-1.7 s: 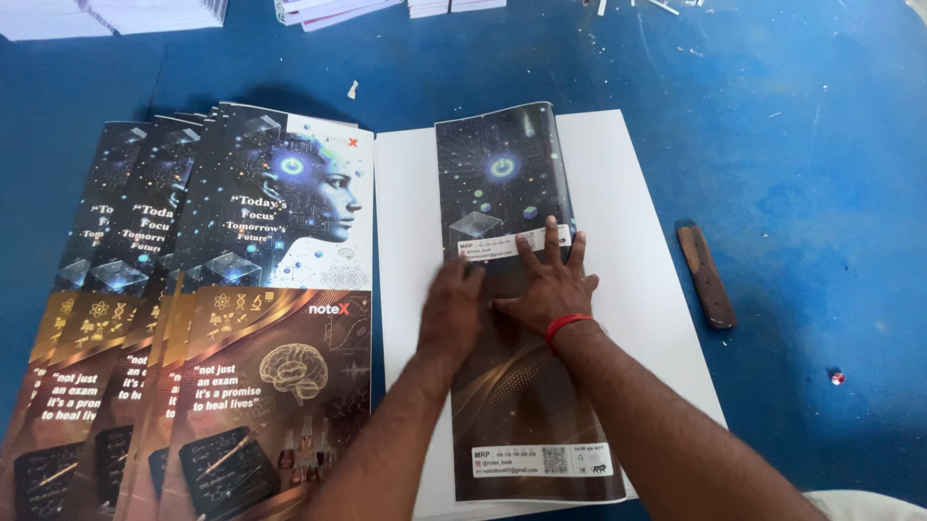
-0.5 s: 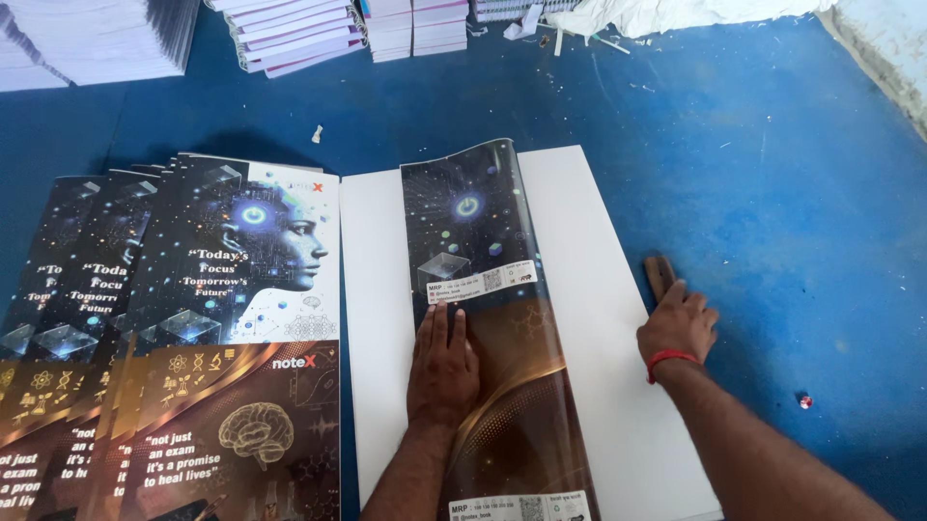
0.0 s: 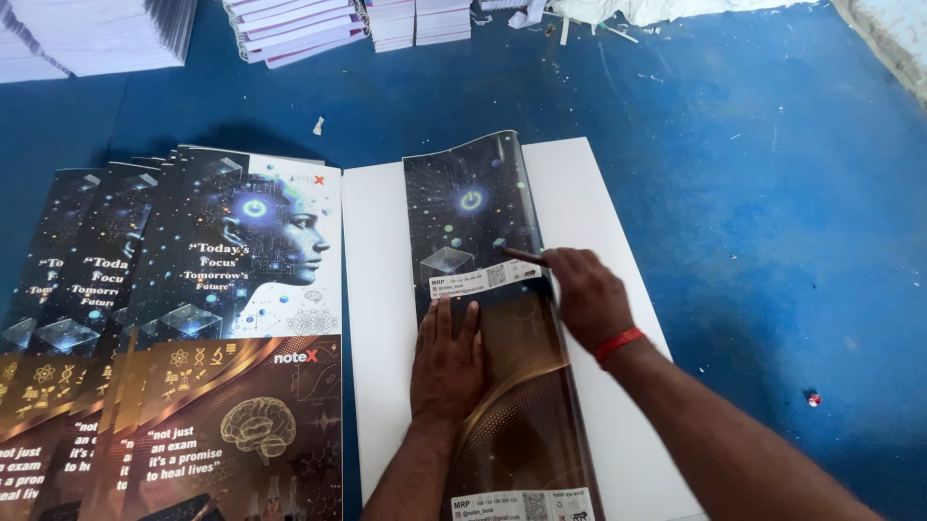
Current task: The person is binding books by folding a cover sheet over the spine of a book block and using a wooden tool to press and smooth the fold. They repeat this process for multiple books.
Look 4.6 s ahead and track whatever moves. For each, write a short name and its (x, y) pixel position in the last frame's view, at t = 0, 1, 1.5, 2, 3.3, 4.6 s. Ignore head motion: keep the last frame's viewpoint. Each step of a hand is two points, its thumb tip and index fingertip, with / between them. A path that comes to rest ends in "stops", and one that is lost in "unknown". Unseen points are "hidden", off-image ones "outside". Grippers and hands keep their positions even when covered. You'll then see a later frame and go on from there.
folded printed cover sheet: (492, 307) (494, 306) (472, 311) (475, 311) (475, 320) (474, 323)
flat brown wooden tool: (550, 263) (535, 305) (522, 303) (534, 327) (563, 416) (588, 506)
left hand: (478, 337)/(472, 302) (476, 341)/(469, 305) (457, 353)/(450, 314) (457, 351)/(448, 313) (495, 369)/(447, 316) (502, 388)/(444, 317)
right hand: (561, 275)/(548, 260) (537, 315)/(526, 299) (515, 321)/(508, 304) (530, 333)/(525, 328) (555, 396)/(545, 396) (570, 487)/(559, 481)

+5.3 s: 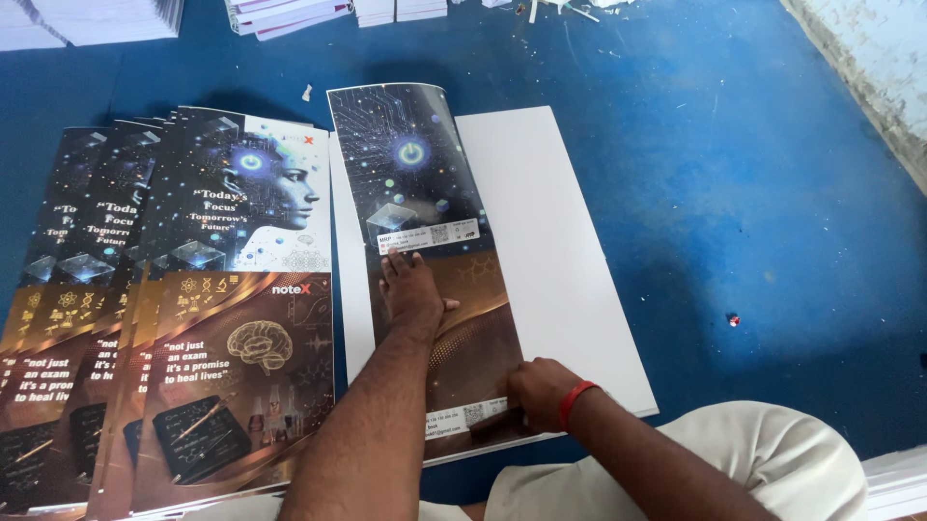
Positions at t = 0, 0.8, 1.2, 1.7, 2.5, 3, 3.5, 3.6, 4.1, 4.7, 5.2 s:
flat brown wooden tool: (521, 418) (542, 375) (529, 333) (518, 296) (507, 273) (504, 268) (502, 254) (502, 250) (501, 237) (501, 225) (500, 208)
left hand: (459, 311)/(411, 252) (457, 310)/(428, 252) (446, 301)/(428, 268) (446, 301)/(426, 267) (442, 299)/(422, 265) (440, 298)/(419, 262) stops
right hand: (526, 423)/(519, 413) (542, 376)/(536, 374) (523, 340)/(525, 329) (513, 300)/(515, 287) (500, 234)/(510, 220) (492, 222)/(507, 203) (490, 209)/(502, 194) (489, 206)/(502, 192) (489, 193)/(500, 180) (488, 181)/(498, 169) (490, 164)/(499, 157)

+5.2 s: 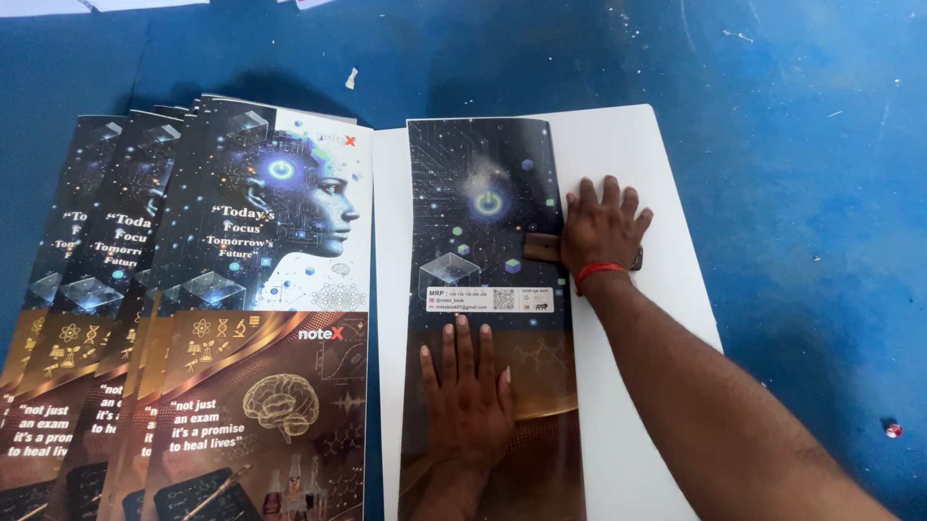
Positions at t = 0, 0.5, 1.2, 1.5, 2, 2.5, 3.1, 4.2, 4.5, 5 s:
flat brown wooden tool: (582, 252) (580, 244) (578, 257) (571, 244) (567, 234) (566, 227) (562, 217) (558, 191) (559, 186) (560, 176)
right hand: (574, 197)/(585, 185) (571, 188)/(584, 178) (574, 289)/(564, 250) (561, 284)/(557, 240) (562, 274)/(552, 228) (559, 263)/(550, 219) (557, 257)/(546, 208) (546, 224)/(542, 182) (545, 218)/(541, 177) (547, 209)/(543, 168)

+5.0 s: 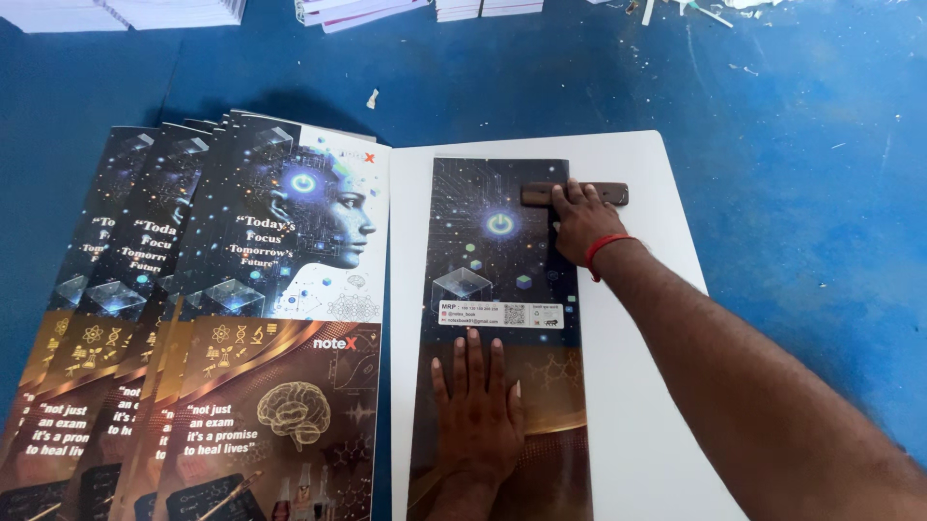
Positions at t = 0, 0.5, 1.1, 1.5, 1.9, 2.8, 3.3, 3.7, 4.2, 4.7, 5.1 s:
folded printed cover sheet: (501, 342) (502, 341) (505, 342) (505, 342) (503, 339) (499, 324) (499, 324) (504, 323) (484, 316) (405, 293) (331, 298)
flat brown wooden tool: (574, 194) (575, 185) (577, 175) (588, 166) (623, 187) (724, 290) (769, 349) stops
left hand: (515, 386)/(494, 341) (517, 385)/(494, 339) (518, 384)/(494, 338) (517, 384)/(496, 339) (516, 384)/(494, 339) (518, 380)/(497, 334) (525, 387)/(503, 341) (558, 420)/(536, 395) (556, 358)/(535, 353) (444, 322)/(412, 295) (336, 355)/(277, 285)
right hand: (560, 225)/(557, 185) (555, 212)/(557, 176) (564, 207)/(560, 167) (576, 194)/(575, 156) (615, 210)/(615, 175) (715, 302)/(727, 274) (708, 367)/(711, 343) (584, 419)/(596, 397) (561, 443)/(547, 392) (563, 472)/(558, 411) (608, 470)/(604, 420)

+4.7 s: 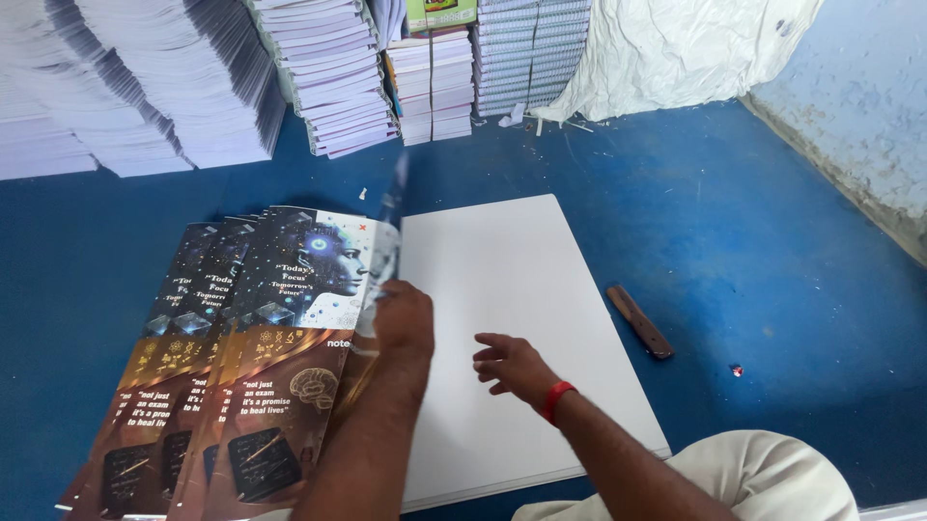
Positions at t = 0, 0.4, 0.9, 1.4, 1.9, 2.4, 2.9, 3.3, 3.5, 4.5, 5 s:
folded printed cover sheet: (380, 311) (325, 313) (295, 330) stops
left hand: (406, 300)/(384, 281) (337, 312)/(302, 268) (351, 338)/(326, 311) (410, 360)/(391, 324) (423, 383)/(387, 370) (407, 376)/(382, 357) (401, 369)/(385, 382) (426, 359)/(403, 360) (424, 359)/(402, 359) (433, 365)/(387, 354) (437, 364)/(391, 356)
right hand: (482, 363)/(480, 337) (517, 374)/(515, 352) (524, 375)/(525, 352) (548, 373)/(554, 346) (573, 354)/(606, 326) (589, 356)/(612, 345) (596, 354)/(625, 350) (602, 348)/(635, 336) (594, 345)/(631, 328) (589, 346)/(626, 328) (591, 344)/(632, 322)

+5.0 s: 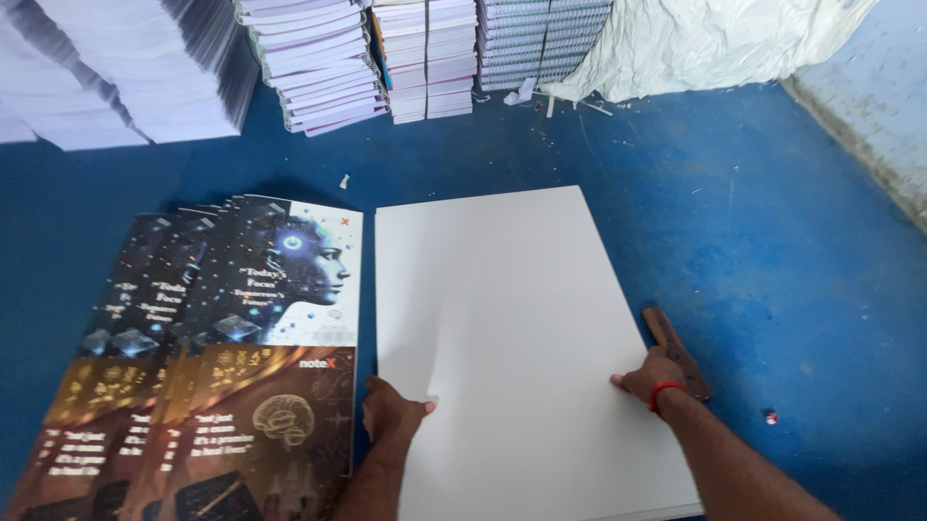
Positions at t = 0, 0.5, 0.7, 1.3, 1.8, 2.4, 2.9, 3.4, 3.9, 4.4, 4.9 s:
left hand: (435, 402)/(382, 389) (431, 402)/(380, 387) (433, 400)/(383, 386) (431, 399)/(382, 385) (430, 401)/(381, 386) (433, 402)/(381, 388) (431, 401)/(379, 385) (431, 399)/(378, 386) (429, 403)/(377, 387) (425, 402)/(378, 386) (417, 406)/(358, 382)
right hand: (613, 378)/(660, 353) (612, 381)/(655, 359) (611, 379)/(657, 356) (611, 377)/(653, 359) (610, 379)/(652, 360) (611, 378)/(657, 354) (613, 380)/(658, 358) (610, 378)/(654, 350) (611, 379)/(652, 314) (607, 382)/(654, 349) (601, 386)/(658, 353)

